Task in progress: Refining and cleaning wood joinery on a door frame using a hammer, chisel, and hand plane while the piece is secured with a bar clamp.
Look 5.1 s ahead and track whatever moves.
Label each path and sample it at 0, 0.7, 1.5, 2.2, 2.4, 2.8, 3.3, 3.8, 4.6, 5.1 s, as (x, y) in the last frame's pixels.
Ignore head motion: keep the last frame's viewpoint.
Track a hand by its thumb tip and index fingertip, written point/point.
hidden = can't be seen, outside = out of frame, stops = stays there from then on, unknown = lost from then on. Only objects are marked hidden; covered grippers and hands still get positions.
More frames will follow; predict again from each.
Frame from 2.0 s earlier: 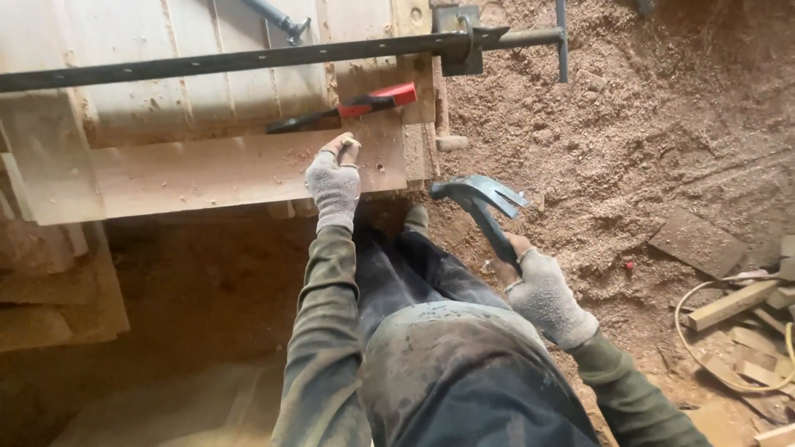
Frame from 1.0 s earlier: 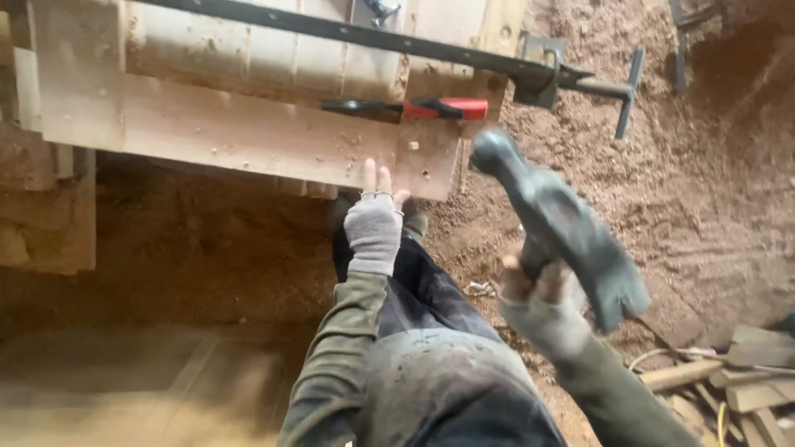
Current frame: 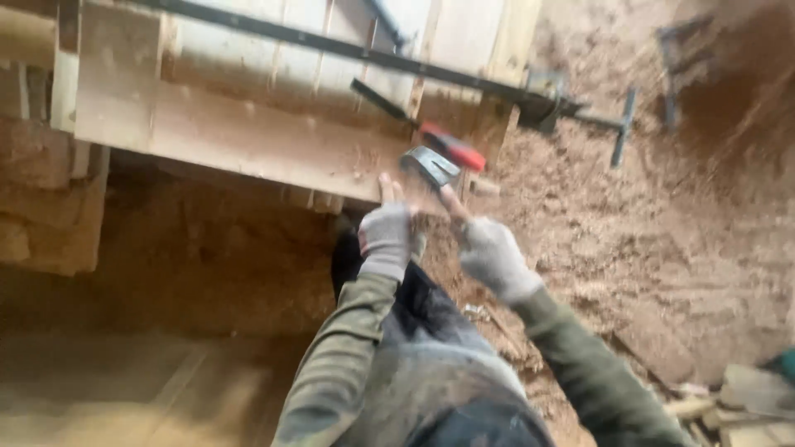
claw hammer: (440, 181) (454, 179) (477, 190) (473, 234) (454, 196) (454, 191) (474, 163) (505, 29) stops
red-handled chisel: (420, 127) (420, 127) (420, 127) (395, 93) outside outside outside outside outside (268, 35)
small wooden peg: hidden hidden hidden hidden hidden hidden (291, 208) (321, 233) (288, 238) (294, 241)
left hand: (419, 197)/(398, 172) (421, 206)/(407, 180) (419, 182)/(412, 158) (393, 47)/(400, 49) outside outside (290, 200)/(296, 173) (313, 216)/(321, 201) (293, 246)/(292, 235) (304, 232)/(313, 226)
right hand: (461, 226)/(448, 186) (470, 233)/(458, 196) (485, 244)/(484, 230) (459, 267)/(474, 253) (442, 243)/(448, 216) (442, 235)/(448, 220) (463, 195)/(474, 182) (511, 75)/(514, 58) outside (346, 33)/(347, 34)

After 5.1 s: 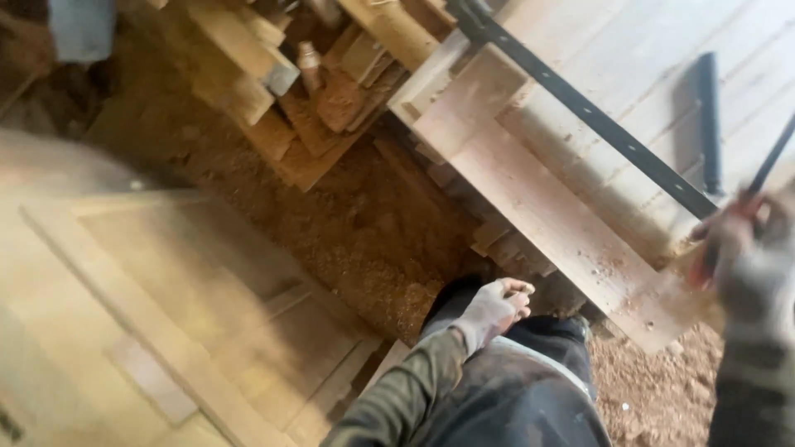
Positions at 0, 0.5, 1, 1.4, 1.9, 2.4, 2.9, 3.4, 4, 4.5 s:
red-handled chisel: (745, 205) (630, 363) (558, 284) (555, 291) (586, 325) (626, 362) (603, 348) (603, 348) (602, 355) (595, 352)
small wooden peg: (512, 293) (552, 277) (484, 166) (505, 263) (555, 292) (566, 277) (565, 270) (566, 269) (572, 270) (568, 277)
left hand: (529, 293)/(534, 291) (556, 275)/(555, 281) (484, 170)/(487, 174) (506, 263)/(506, 270) (554, 295)/(556, 294) (568, 282)/(568, 279) (568, 278)/(569, 278) (566, 277)/(567, 277) (578, 281)/(569, 279) (577, 282)/(567, 279)
right hand: (742, 200)/(732, 196) (642, 335)/(633, 338) (566, 257)/(562, 250) (559, 274)/(548, 288) (585, 322)/(586, 300) (608, 330)/(615, 308) (583, 311)/(584, 311) (583, 305)/(584, 307) (588, 311)/(591, 298) (583, 308)/(590, 294)

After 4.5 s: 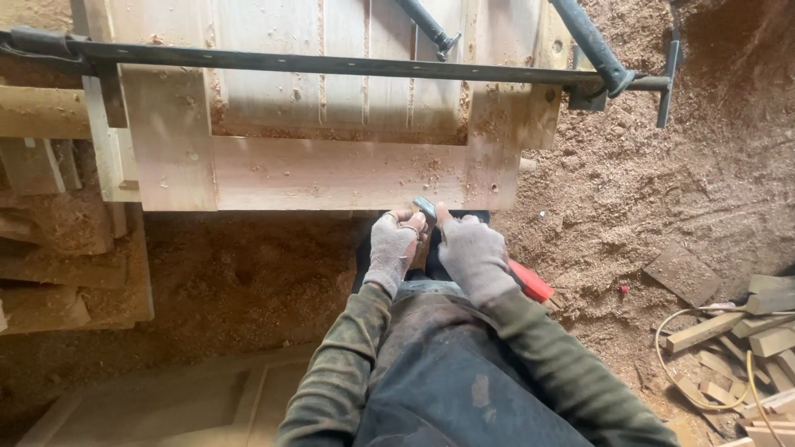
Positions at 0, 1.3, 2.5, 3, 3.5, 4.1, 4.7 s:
claw hammer: (586, 35) (586, 35) (586, 35) outside outside (631, 217) (567, 256)
red-handled chisel: (482, 250) (485, 247) (490, 225) (361, 11) (358, 27) stops
small wooden peg: (416, 214) (420, 205) (414, 221) (348, 310) (374, 265) (506, 186) (514, 191)
left hand: (425, 214)/(418, 214) (428, 213)/(428, 216) (419, 234)/(421, 232) (358, 303)/(357, 290) (392, 270)/(386, 261) (503, 189)/(497, 188) (496, 193)/(503, 186)
right hand: (443, 235)/(440, 216) (449, 223)/(446, 210) (453, 213)/(451, 201) (332, 22)/outside (565, 34)/(574, 20) (614, 247)/(625, 236) (554, 288)/(553, 284)

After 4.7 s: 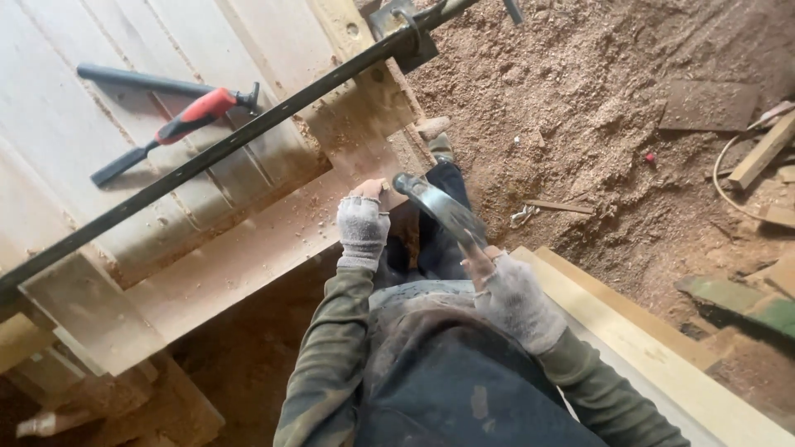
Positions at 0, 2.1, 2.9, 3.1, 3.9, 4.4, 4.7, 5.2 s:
claw hammer: (453, 223) (472, 248) (512, 286) (423, 226) (420, 226) (430, 234) (401, 234) (430, 247)
left hand: (383, 190)/(384, 181) (392, 203)/(394, 213) (331, 208)/(370, 185) (333, 207)/(371, 188) (330, 207)/(364, 192) (341, 200)/(372, 185) (343, 214)/(375, 198) (332, 205)/(361, 185)
right hand: (459, 258)/(461, 252) (444, 253)/(452, 245) (488, 275)/(485, 261) (437, 237)/(451, 228) (432, 236)/(449, 229) (436, 248)/(448, 233) (431, 238)/(445, 231) (444, 243)/(457, 246)

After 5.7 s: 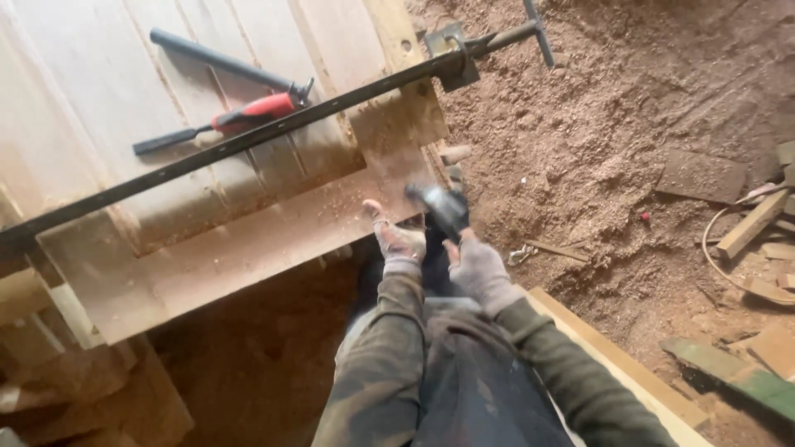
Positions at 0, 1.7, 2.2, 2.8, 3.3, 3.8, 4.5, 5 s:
claw hammer: (445, 214) hidden hidden outside outside outside outside outside
red-handled chisel: (217, 124) hidden hidden outside outside outside outside outside
dark metal pipe: (227, 65) hidden hidden outside outside outside outside outside
left hand: (358, 198)/(392, 186) (348, 131)/(342, 149) unknown

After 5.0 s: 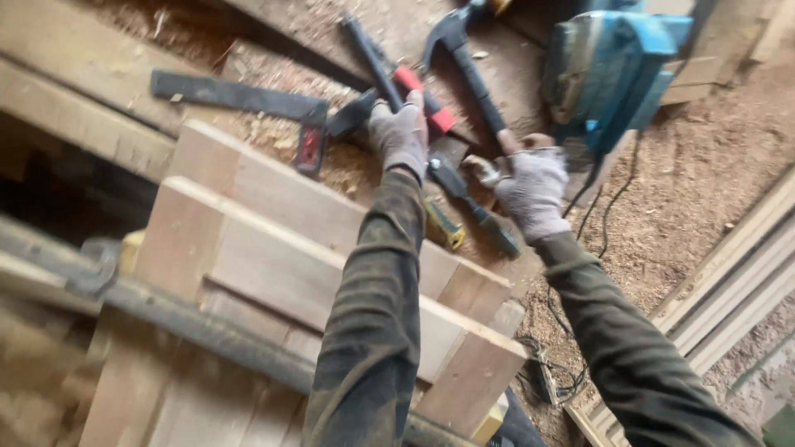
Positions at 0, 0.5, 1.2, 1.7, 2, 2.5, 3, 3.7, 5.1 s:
claw hammer: (473, 81) (480, 70) (489, 55) stops
red-handled chisel: (410, 89) (417, 97) (426, 108) stops
dark metal pipe: (379, 77) outside outside outside outside outside outside outside (583, 419)
cut plastic container of pegs: outside outside outside (349, 128) (398, 15) hidden hidden hidden hidden
left hand: (416, 90)/(406, 105) outside outside unknown
right hand: (501, 164)/(501, 134) outside/(340, 424) outside (398, 162)/(385, 152) (416, 67)/(435, 38) outside outside outside (618, 361)/(596, 367)

